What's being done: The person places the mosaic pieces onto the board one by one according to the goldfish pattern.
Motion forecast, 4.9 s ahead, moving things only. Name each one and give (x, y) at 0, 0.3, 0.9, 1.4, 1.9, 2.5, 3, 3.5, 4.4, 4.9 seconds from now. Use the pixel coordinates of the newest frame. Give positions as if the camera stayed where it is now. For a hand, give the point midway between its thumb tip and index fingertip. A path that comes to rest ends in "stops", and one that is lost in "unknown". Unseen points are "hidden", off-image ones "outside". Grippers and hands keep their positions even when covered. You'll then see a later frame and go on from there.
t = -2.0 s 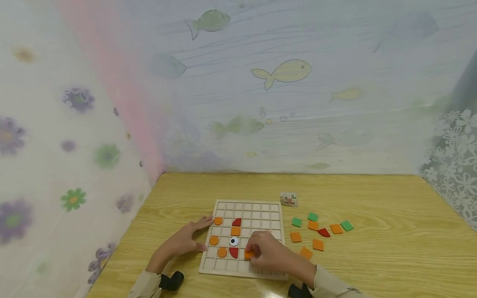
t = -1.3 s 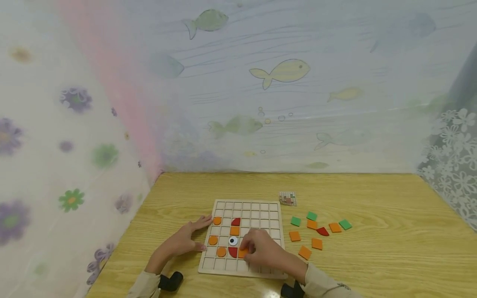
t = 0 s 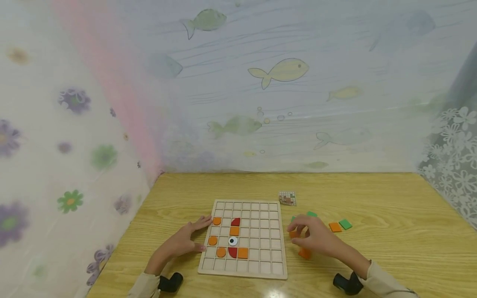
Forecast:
orange square tile: (335, 227) (335, 227) (334, 226) (333, 227) (332, 228) (321, 229) (309, 235) (298, 243) (270, 251) (256, 254)
right hand: (288, 237) (301, 232) (324, 228) (329, 230) (329, 229) (319, 229) (307, 235) (296, 244) (268, 252) (254, 255)

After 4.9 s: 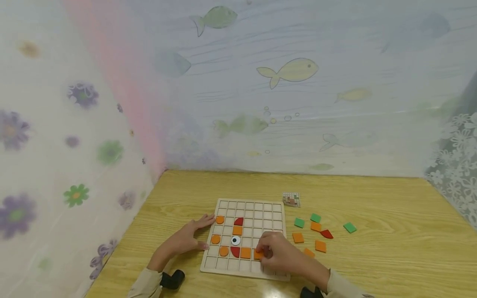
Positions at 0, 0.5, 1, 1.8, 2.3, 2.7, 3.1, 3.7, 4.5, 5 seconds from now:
orange square tile: (309, 252) (309, 252) (309, 252) hidden hidden (308, 255) (310, 258) (310, 259) (301, 252) (286, 248)
right hand: (257, 256) (254, 256) (255, 257) (278, 249) (293, 250) (301, 256) (304, 261) (306, 261) (297, 254) (282, 249)

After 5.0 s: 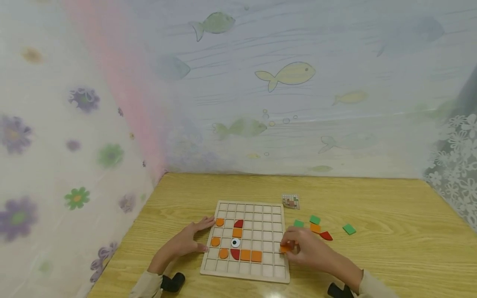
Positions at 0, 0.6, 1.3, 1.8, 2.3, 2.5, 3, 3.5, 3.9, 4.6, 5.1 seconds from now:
orange square tile: (285, 249) (264, 244) (246, 245) stops
right hand: (282, 251) (260, 246) (243, 245) (240, 245) (251, 245) (259, 246) (279, 244) (296, 243) (305, 248) (317, 252) (320, 253)

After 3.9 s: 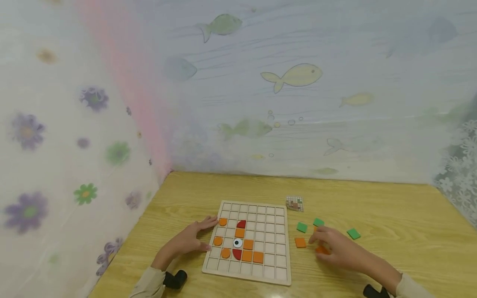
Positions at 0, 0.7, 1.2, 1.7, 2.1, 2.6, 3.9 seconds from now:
orange square tile: (322, 249) (323, 253) (324, 255) (318, 252) (305, 246) (285, 244) (259, 246)
right hand: (308, 251) (320, 255) (323, 257) (315, 252) (302, 247) (284, 245) (257, 246)

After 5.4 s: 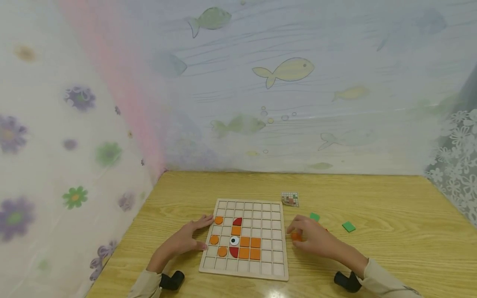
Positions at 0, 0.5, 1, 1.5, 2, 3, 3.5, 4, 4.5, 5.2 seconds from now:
orange square tile: (297, 237) (296, 238) (296, 240) (295, 240) (290, 236) (258, 235) (247, 235) stops
right hand: (287, 238) (292, 241) (294, 240) (294, 241) (288, 236) (256, 236) (246, 235) (243, 232) (243, 233) (261, 232)

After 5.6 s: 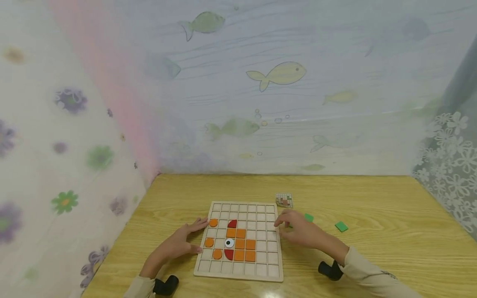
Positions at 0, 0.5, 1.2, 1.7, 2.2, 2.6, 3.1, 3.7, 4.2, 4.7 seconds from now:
orange square tile: (307, 226) (307, 226) (309, 226) (308, 227) (307, 228) (304, 226) (291, 228) (282, 230) (268, 232) (260, 234)
right hand: (274, 230) (291, 226) (306, 228) (305, 229) (305, 229) (301, 227) (289, 229) (281, 231) (267, 234) (259, 234)

